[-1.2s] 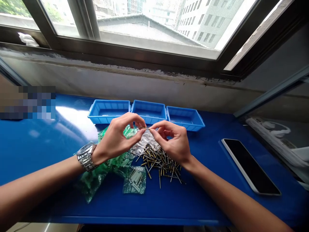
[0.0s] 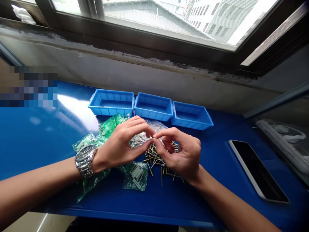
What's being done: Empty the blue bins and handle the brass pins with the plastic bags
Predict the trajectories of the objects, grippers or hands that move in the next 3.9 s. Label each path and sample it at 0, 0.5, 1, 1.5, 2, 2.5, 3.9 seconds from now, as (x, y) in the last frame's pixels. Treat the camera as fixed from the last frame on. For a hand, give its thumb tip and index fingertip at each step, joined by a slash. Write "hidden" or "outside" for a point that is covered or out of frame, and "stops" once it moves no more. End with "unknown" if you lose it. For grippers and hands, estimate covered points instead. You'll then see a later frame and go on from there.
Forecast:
right hand: (155, 139)/(156, 139) (152, 139)/(152, 137) (156, 140)/(156, 139) (153, 139)/(152, 136) (156, 141)/(156, 139) (154, 139)/(153, 137) (176, 147)/(179, 148)

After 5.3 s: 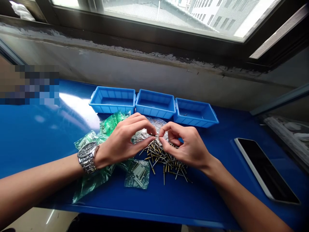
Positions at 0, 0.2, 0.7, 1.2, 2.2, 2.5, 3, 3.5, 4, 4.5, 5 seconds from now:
brass-tipped metal pin: (157, 137) (157, 137) (154, 134) (157, 136) (156, 137) (156, 137) (153, 134) (156, 138) (154, 134) (158, 134) (195, 103)
right hand: (161, 139)/(161, 139) (160, 138)/(160, 137) (157, 138)/(158, 137) (160, 138)/(161, 138) (160, 138)/(160, 138) (160, 138)/(162, 138) (160, 137)/(159, 138) (160, 139)/(160, 139) (158, 137)/(158, 137) (161, 138)/(160, 137) (193, 111)/(193, 111)

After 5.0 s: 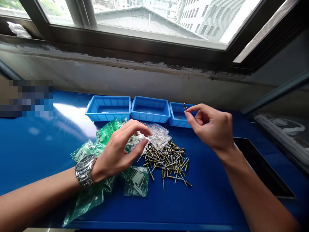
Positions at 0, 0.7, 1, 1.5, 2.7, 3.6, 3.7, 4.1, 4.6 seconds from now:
brass-tipped metal pin: (185, 108) (179, 118) hidden hidden hidden hidden hidden hidden hidden
brass-tipped metal pin: hidden hidden hidden (178, 149) (150, 141) (151, 145) stops
left hand: (147, 139)/(151, 136) (147, 140)/(154, 139) (147, 141)/(154, 141) (148, 142)/(154, 142) (150, 143)/(151, 141) (152, 146)/(153, 144) stops
right hand: (186, 115)/(186, 115) (182, 150)/(190, 154) (182, 151)/(187, 154) (181, 148)/(186, 154) (159, 143)/(159, 143) (155, 145)/(155, 145) (155, 145)/(155, 145) (151, 147)/(150, 146) (155, 146)/(153, 145)

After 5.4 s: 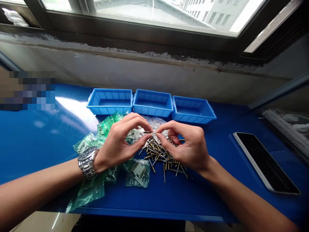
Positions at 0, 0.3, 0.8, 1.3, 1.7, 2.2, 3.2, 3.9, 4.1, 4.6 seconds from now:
brass-tipped metal pin: hidden hidden hidden hidden hidden hidden hidden (185, 158) (186, 155) (157, 136)
left hand: (152, 134)/(153, 132) (154, 139)/(155, 138) (152, 136)/(154, 134) (154, 139)/(155, 138) (151, 135)/(154, 133) (152, 137)/(153, 135) (150, 137)/(157, 137) (150, 137)/(158, 135) (150, 137)/(157, 135) (155, 138)/(157, 132)
right hand: (159, 135)/(158, 135) (156, 139)/(156, 139) (153, 138)/(153, 137) (157, 139)/(157, 139) (154, 139)/(152, 137) (158, 137)/(157, 136) (183, 130)/(187, 132) (183, 156)/(191, 157) (185, 152)/(190, 155) (163, 141)/(164, 143)

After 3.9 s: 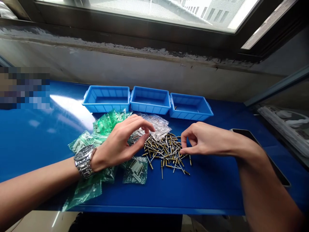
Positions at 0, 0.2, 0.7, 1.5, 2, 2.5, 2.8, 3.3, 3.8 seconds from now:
brass-tipped metal pin: (183, 155) (183, 151) (155, 133) (149, 135) (150, 131) (150, 127) (147, 117) (140, 110) (137, 116)
left hand: (148, 134)/(155, 132) (148, 134)/(155, 132) (152, 136)/(155, 129) (151, 136)/(152, 135) (150, 133)/(152, 130) (148, 129)/(150, 128) (146, 120)/(146, 120) (138, 112)/(139, 112) (136, 118)/(136, 117)
right hand: (180, 152)/(188, 153) (183, 149)/(188, 152) (161, 138)/(162, 140) (152, 137)/(153, 137) (151, 135)/(151, 134) (153, 129)/(154, 128) (150, 120)/(150, 119) (142, 114)/(144, 114) (139, 121)/(141, 118)

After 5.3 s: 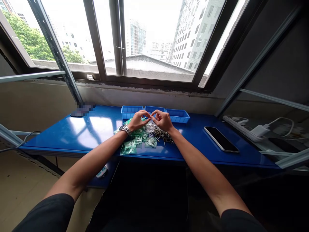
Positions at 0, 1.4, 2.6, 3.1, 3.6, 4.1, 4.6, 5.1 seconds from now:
left hand: (151, 119)/(151, 119) (149, 116)/(150, 119) (147, 116)/(146, 116) (147, 116)/(145, 117) (148, 112)/(147, 108) (154, 118)/(153, 115) (153, 117)/(152, 116) (152, 115)/(151, 115)
right hand: (151, 117)/(152, 117) (168, 132)/(173, 132) (169, 119)/(170, 120) (168, 119)/(169, 121) (163, 116)/(161, 114) (156, 116)/(156, 116) (154, 116)/(154, 116) (152, 117)/(153, 117)

